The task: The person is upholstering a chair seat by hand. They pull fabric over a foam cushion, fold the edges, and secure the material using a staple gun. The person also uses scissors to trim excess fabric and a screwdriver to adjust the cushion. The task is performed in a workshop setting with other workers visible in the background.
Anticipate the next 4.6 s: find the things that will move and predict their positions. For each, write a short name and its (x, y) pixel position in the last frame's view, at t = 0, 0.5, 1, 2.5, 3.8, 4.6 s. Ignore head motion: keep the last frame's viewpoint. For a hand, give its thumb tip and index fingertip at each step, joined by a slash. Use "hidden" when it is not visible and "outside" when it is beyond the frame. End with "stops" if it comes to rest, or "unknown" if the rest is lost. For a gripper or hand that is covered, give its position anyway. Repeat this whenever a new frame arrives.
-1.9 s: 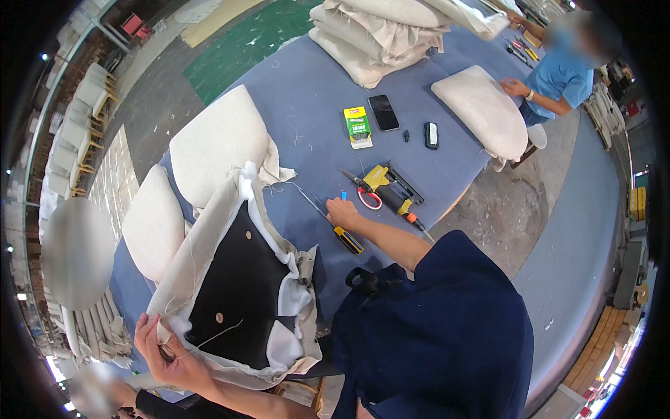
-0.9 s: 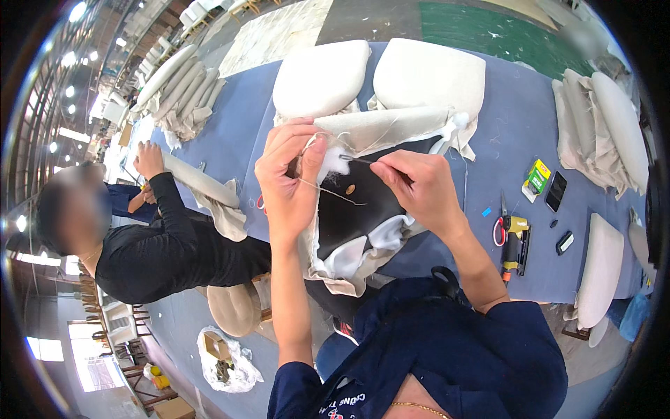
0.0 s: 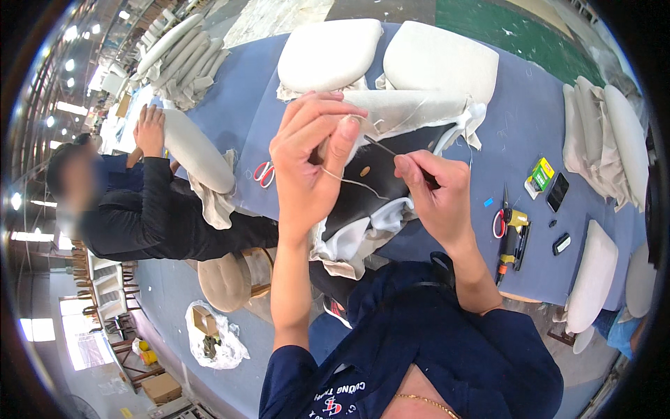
seat cushion with loose beige cover and black base: (382, 173) (386, 168) (409, 187) (393, 234) (426, 214) (443, 207)
thin metal upholstery needle: (389, 152) (436, 185) (483, 224) hidden hidden hidden
left hand: (360, 121)/(355, 123) (378, 157)/(375, 154) (401, 221)/(406, 158) (402, 317)/(367, 219) (463, 318)/(486, 271) (476, 312)/(497, 264)
right hand: (398, 160)/(399, 162) (390, 158)/(388, 156) (450, 203)/(456, 208) (450, 286)/(436, 260) (494, 288)/(503, 269) (485, 265)/(510, 261)

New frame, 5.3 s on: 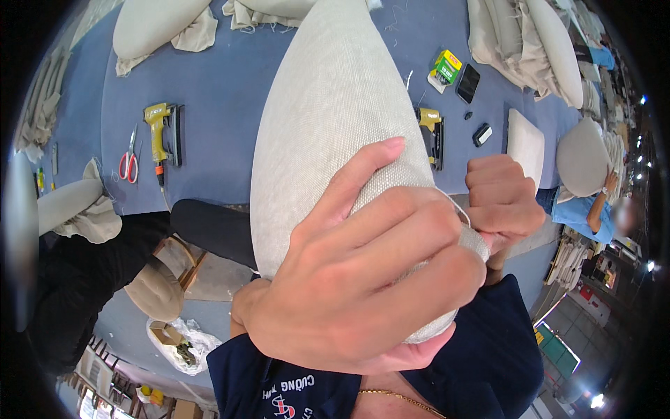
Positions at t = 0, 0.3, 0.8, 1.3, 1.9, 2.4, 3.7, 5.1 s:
seat cushion with loose beige cover and black base: (340, 157) (336, 162) (298, 187) (269, 210) (260, 210) (253, 208) (148, 198) (185, 112)
left hand: (434, 306)/(449, 285) (438, 314)/(445, 295) (387, 333)/(356, 310) (360, 324)/(316, 333) (336, 341)/(271, 347) (361, 334)/(293, 350) (147, 210)/(77, 239) (144, 125)/(104, 121)
right hand: (464, 252)/(459, 219) (447, 243)/(466, 232) (409, 239)/(427, 213) (365, 242)/(378, 201) (352, 239)/(362, 182) (343, 227)/(362, 190) (125, 2)/(140, 33) (229, 219)/(248, 208)

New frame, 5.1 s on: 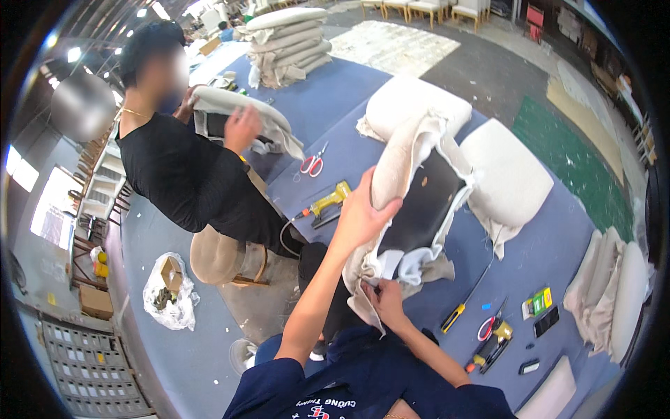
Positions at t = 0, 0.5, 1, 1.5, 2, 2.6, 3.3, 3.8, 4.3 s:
seat cushion with loose beige cover and black base: (408, 215) (400, 210) (400, 217) (405, 237) (444, 273) (432, 281) (439, 279) (436, 281) (449, 285)
tuft of white stuffing: hidden hidden (565, 266) (593, 225) (425, 183) (420, 199) (431, 203) (447, 198) (463, 193)
left hand: (398, 201)/(378, 170) (386, 205)/(371, 174) (371, 231)/(356, 195) (376, 275)/(362, 234) (391, 413)/(370, 414) (386, 407)/(348, 394) (420, 344)/(411, 352) (348, 376)/(341, 359) (386, 386)/(380, 364)
right hand: (361, 285)/(373, 291) (389, 276)/(385, 287) (571, 266)/(558, 271) (581, 212)/(575, 205) (416, 192)/(432, 201) (419, 214)/(438, 219) (426, 217)/(440, 224) (446, 212)/(460, 218) (450, 204)/(461, 202)

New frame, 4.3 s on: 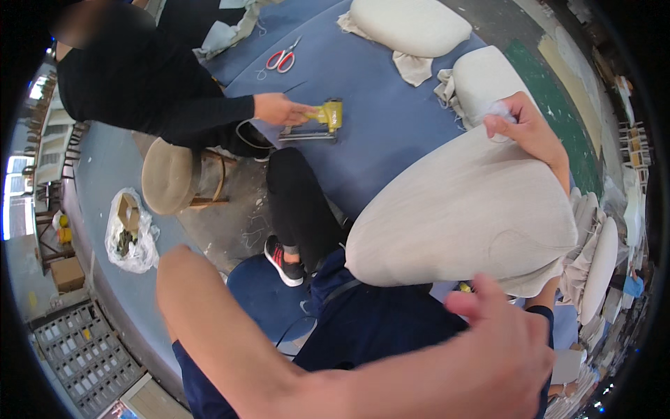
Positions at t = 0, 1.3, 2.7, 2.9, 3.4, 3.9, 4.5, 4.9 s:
seat cushion with loose beige cover and black base: (471, 215) (477, 232) (471, 201) (469, 194) (464, 176) (454, 159) (447, 159) (446, 188)
tuft of white stuffing: (499, 113) (505, 141) (530, 125) (522, 115) (496, 86) (476, 57) (495, 62) (510, 79)
left hand: (457, 367)/(457, 345) (331, 201)/(332, 204) (308, 199)/(304, 206) (305, 205)/(301, 208) (314, 211)/(312, 211) (316, 219)/(313, 216) (427, 132)/(434, 107) (526, 213)/(551, 173)
right hand: (485, 120)/(492, 121) (498, 149)/(505, 167) (524, 126)/(527, 140) (518, 114)/(521, 128) (498, 89)/(502, 107) (471, 57)/(468, 68) (494, 51)/(493, 68) (509, 85)/(504, 86)

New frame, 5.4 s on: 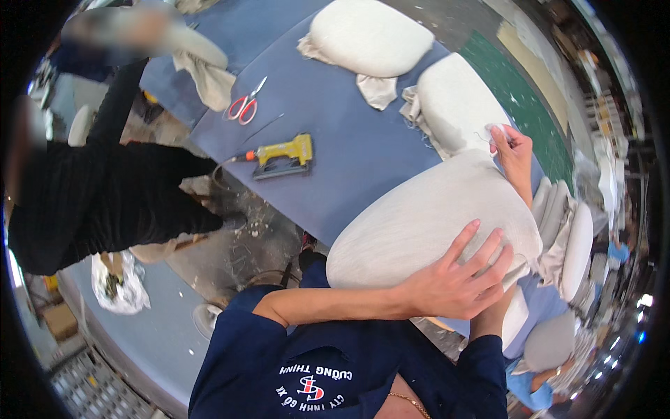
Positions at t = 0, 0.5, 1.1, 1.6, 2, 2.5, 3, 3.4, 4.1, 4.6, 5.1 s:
seat cushion with loose beige cover and black base: (440, 230) (481, 211) (466, 191) (455, 193) (454, 196) (446, 193) (480, 201) (461, 177) (395, 140) (424, 153) (462, 206)
thin metal upholstery needle: hidden hidden hidden hidden hidden hidden hidden hidden (459, 271) (464, 312) (448, 343)
tuft of white stuffing: (496, 133) (502, 156) (509, 192) hidden hidden hidden hidden hidden hidden hidden hidden
left hand: (489, 289)/(484, 280) (516, 233)/(513, 223) (511, 189)/(506, 181) (513, 200)/(507, 187) (514, 198)/(506, 187) (529, 193)/(522, 182) (528, 198)/(530, 190) (474, 101)/(465, 100) (385, 37)/(376, 49) (447, 64)/(439, 60) (535, 198)/(531, 190)
right hand: (493, 130)/(488, 129) (533, 241)/(535, 233) (507, 194)/(510, 184) (504, 188)/(506, 191) (500, 198)/(522, 192) (475, 240)/(474, 238) (467, 255)/(452, 250) (458, 263)/(442, 255) (461, 267)/(447, 257) (463, 309)/(452, 297) (454, 339)/(448, 324)

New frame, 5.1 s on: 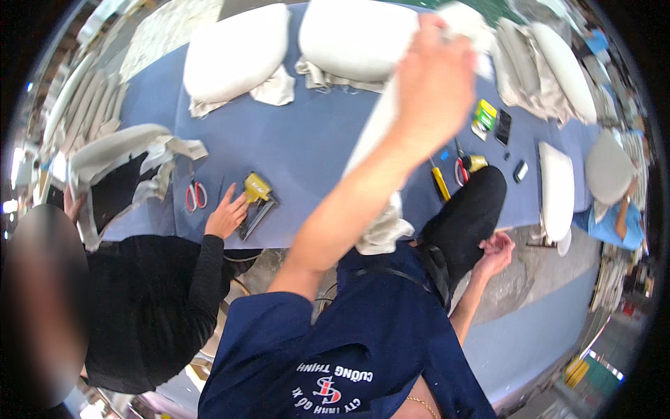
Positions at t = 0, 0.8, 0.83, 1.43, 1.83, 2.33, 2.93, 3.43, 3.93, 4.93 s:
seat cushion with loose beige cover and black base: (403, 131) (403, 139) (404, 138) (386, 134) (393, 133) (400, 113) (418, 119) (420, 121) (419, 120) (417, 151)
thin metal upholstery needle: (510, 252) (510, 318) (509, 317) (507, 251) (500, 202) (471, 111) (495, 135) (501, 136) (498, 135) (500, 155)
beige upholstered seat cushion: (237, 54) (237, 54) (237, 54) (237, 54) (237, 54) (237, 54) (217, 27) (216, 70) stops
beige upholstered seat cushion: (358, 39) (358, 39) (358, 39) (358, 39) (358, 39) (358, 39) (358, 39) (358, 39) (360, 34) (333, 37)
left hand: (467, 58)/(457, 54) (492, 79)/(492, 69) (492, 75)/(490, 65) (458, 55)/(454, 43) (470, 73)/(462, 70) (284, 116)/(283, 122) (202, 25)/(203, 30) (268, 75)/(264, 78) (324, 40)/(327, 41) (379, 147)/(387, 122)
right hand: (514, 242)/(499, 232) (507, 311)/(495, 297) (507, 310)/(494, 297) (496, 248)/(477, 245) (438, 185)/(464, 165) (412, 140)/(461, 121) (433, 153)/(472, 138) (446, 152)/(479, 140) (439, 150)/(475, 138) (462, 154)/(487, 142)

